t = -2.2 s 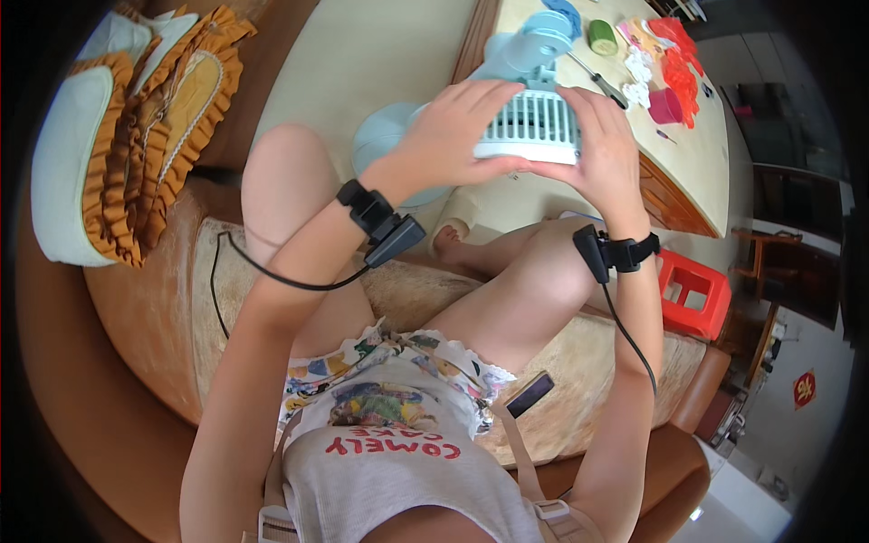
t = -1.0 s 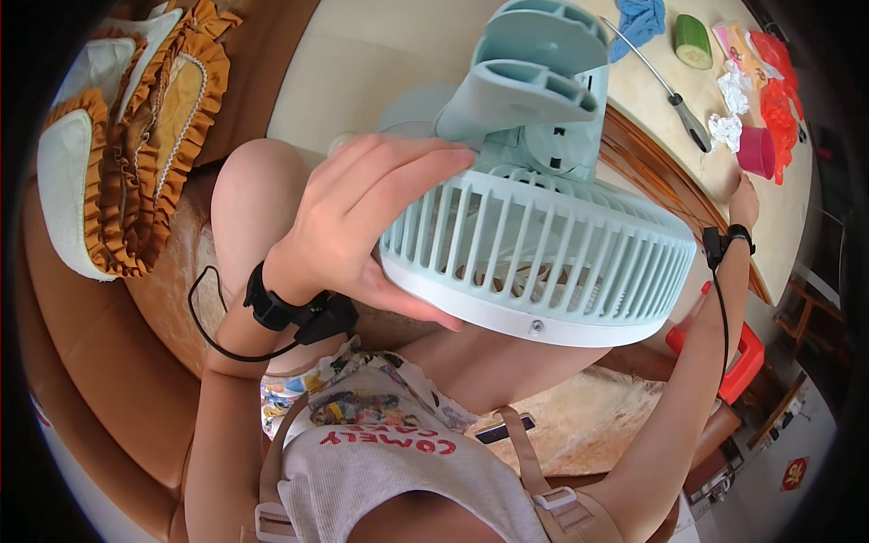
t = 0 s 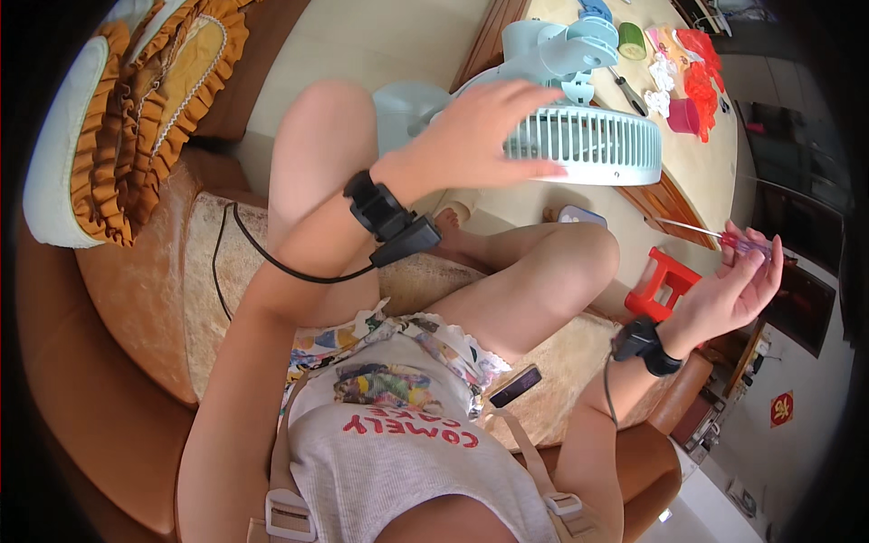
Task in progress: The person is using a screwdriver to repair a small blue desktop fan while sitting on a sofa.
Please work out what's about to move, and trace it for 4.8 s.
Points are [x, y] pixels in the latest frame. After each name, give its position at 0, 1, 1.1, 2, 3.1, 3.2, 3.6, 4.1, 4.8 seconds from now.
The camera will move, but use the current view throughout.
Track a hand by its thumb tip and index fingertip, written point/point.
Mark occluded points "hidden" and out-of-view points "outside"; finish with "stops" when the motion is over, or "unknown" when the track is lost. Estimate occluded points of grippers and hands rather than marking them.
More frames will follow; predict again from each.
small red and purple screwdriver: [722, 238] [681, 210] [683, 212] [678, 200] [684, 205] [681, 203] [670, 203] stops
right hand: [757, 254]/[772, 236] [714, 225]/[736, 214] [717, 224]/[738, 216] [715, 212]/[748, 199] [709, 218]/[760, 218] [709, 209]/[765, 211] [709, 219]/[728, 195] [697, 209]/[713, 201] [708, 218]/[736, 194]

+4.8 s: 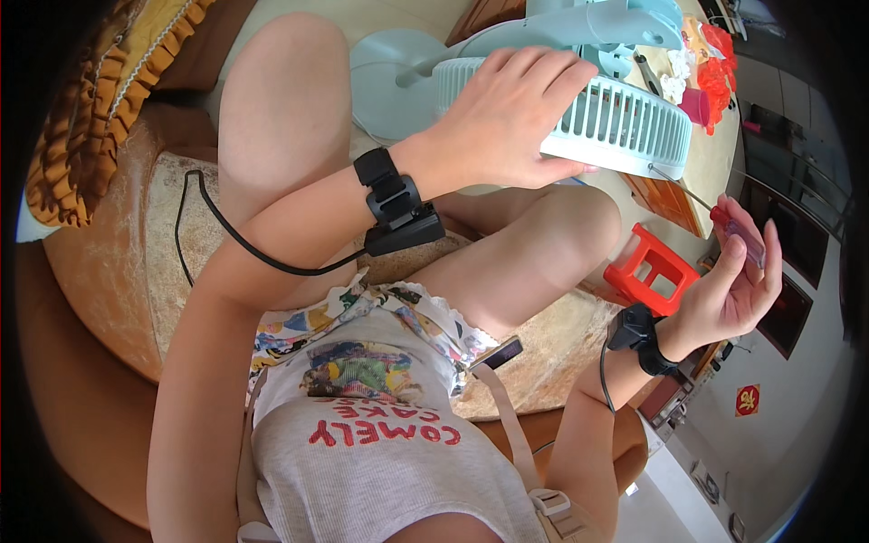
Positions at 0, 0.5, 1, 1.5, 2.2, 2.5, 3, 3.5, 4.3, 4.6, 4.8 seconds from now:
small red and purple screwdriver: [717, 214] [722, 201] [715, 212] [703, 214] [721, 235] [705, 216] [704, 209] [696, 209] [696, 215] [697, 222] [702, 222]
left hand: [580, 162]/[597, 75] [585, 161]/[589, 68] [584, 164]/[595, 76] [584, 165]/[587, 77] [594, 155]/[603, 64] [599, 157]/[589, 59] [595, 163]/[591, 67] [592, 159]/[588, 65] [593, 159]/[587, 66] [593, 165]/[587, 73] [598, 160]/[594, 65]
right hand: [742, 236]/[773, 220] [745, 223]/[773, 196] [734, 230]/[754, 227] [731, 234]/[750, 237] [729, 250]/[731, 231] [714, 235]/[720, 218] [717, 226]/[722, 211] [724, 242]/[718, 211] [709, 235]/[710, 225] [714, 230]/[710, 231] [713, 231]/[703, 235]

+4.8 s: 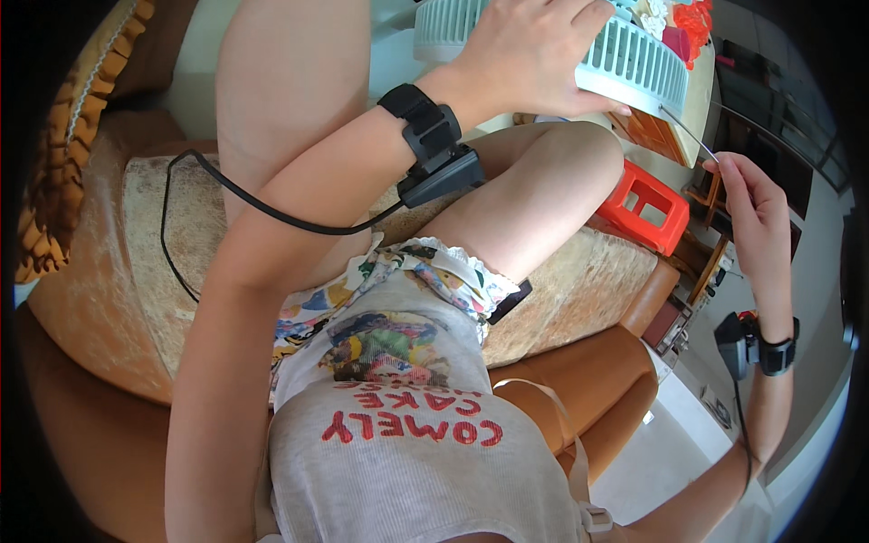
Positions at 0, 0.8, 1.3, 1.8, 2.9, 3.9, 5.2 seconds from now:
small red and purple screwdriver: [711, 155] [565, 78] outside outside [615, 90] [717, 173] [722, 157]
left hand: [616, 98]/[609, 10] [587, 48]/[586, 60] outside outside [634, 67]/[635, 79] [620, 87]/[652, 22] [593, 88]/[621, 30]
right hand: [723, 163]/[711, 166] [549, 138]/[594, 91] [497, 284]/[524, 288] [495, 287]/[511, 290] [540, 281]/[555, 278] [744, 189]/[732, 181] [731, 165]/[730, 155]

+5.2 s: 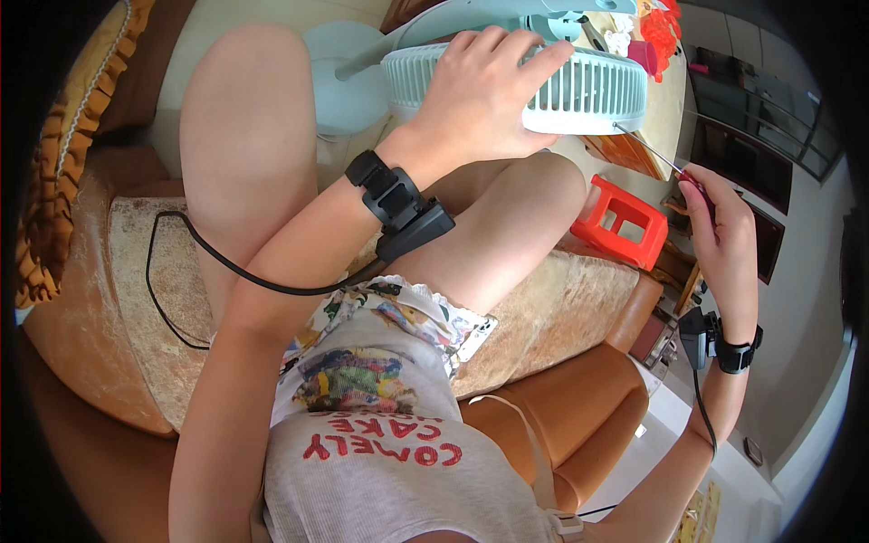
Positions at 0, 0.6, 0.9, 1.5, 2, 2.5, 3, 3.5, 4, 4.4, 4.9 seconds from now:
light blue fan: [554, 88] [553, 92] [555, 102] [556, 106] [552, 97] [551, 105] [550, 103] [547, 90] [552, 82] [546, 73] [547, 76]
small red and purple screwdriver: [683, 176] [668, 175] [667, 181] [654, 187] [680, 184] [662, 182] [654, 185] [680, 185] [710, 190] [694, 184] [678, 170]
left hand: [545, 120]/[569, 56] [551, 128]/[570, 60] [544, 130]/[566, 68] [547, 133]/[568, 75] [541, 130]/[564, 64] [549, 135]/[568, 72] [548, 132]/[567, 72] [547, 130]/[568, 59] [552, 128]/[567, 57] [550, 120]/[560, 52] [552, 123]/[567, 56]
right hand: [693, 184]/[693, 173] [684, 174]/[658, 180] [677, 185]/[667, 195] [672, 218]/[669, 196] [688, 162]/[662, 169] [671, 179]/[664, 189] [672, 209]/[670, 193] [697, 194]/[687, 196] [735, 207]/[726, 186] [759, 223]/[757, 192] [767, 229]/[722, 215]

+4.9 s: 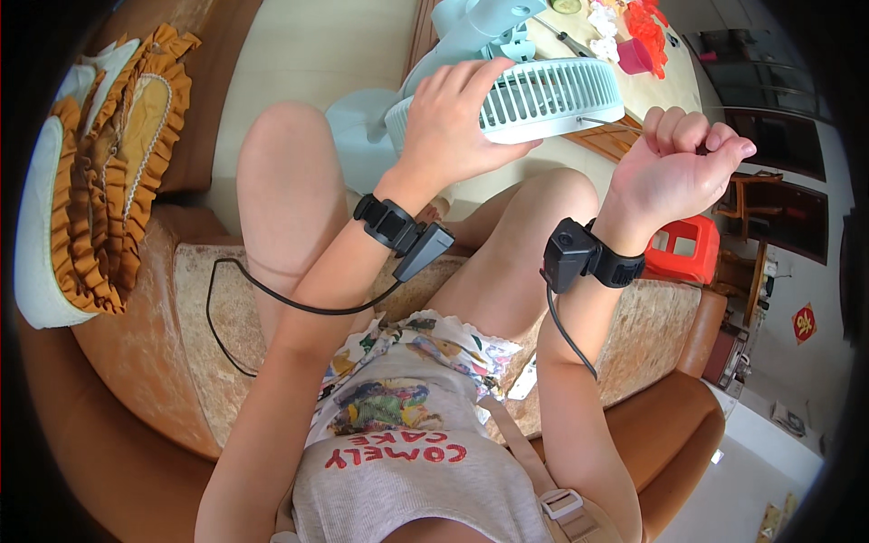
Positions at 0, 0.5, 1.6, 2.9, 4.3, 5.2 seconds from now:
light blue fan: [505, 92] [504, 98] [512, 107] stops
small red and purple screwdriver: [641, 130] [641, 132] [647, 133] [657, 159] [654, 149] [634, 152]
left hand: [526, 134]/[512, 68] [523, 132]/[509, 68] [543, 145]/[509, 73] [526, 147]/[501, 78] stops
right hand: [756, 149]/[704, 158] [752, 146]/[706, 132] [728, 128]/[738, 106] [737, 170]/[734, 154] [737, 177]/[733, 133] [757, 172]/[706, 184]

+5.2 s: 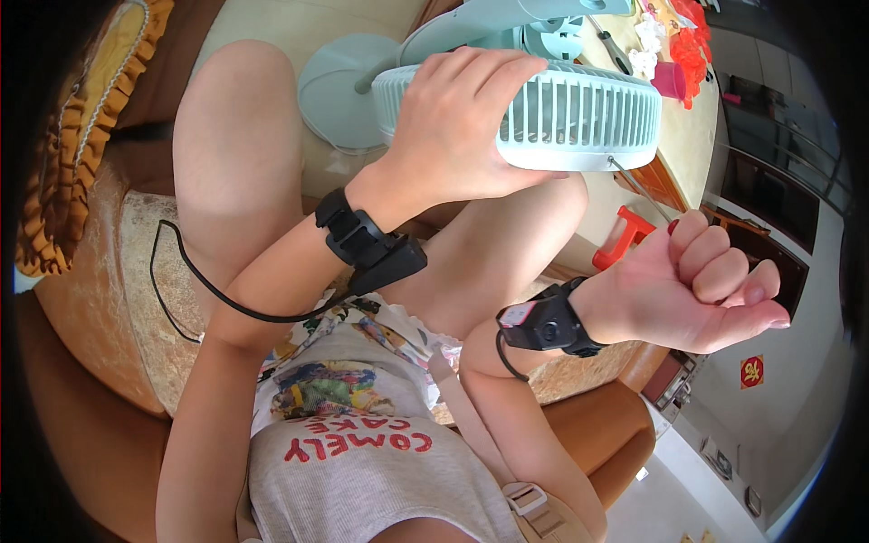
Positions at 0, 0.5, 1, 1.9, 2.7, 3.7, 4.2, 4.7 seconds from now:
small red and purple screwdriver: [672, 225] [668, 218] [688, 228] [676, 227] [693, 221] [683, 206] [668, 202] [692, 226]
right hand: [788, 320]/[732, 296] [787, 311]/[745, 300] [771, 294]/[775, 240] [792, 294]/[780, 263] [752, 275]/[767, 245] [804, 265]/[744, 266] [799, 262]/[774, 250] [765, 299]/[767, 237]

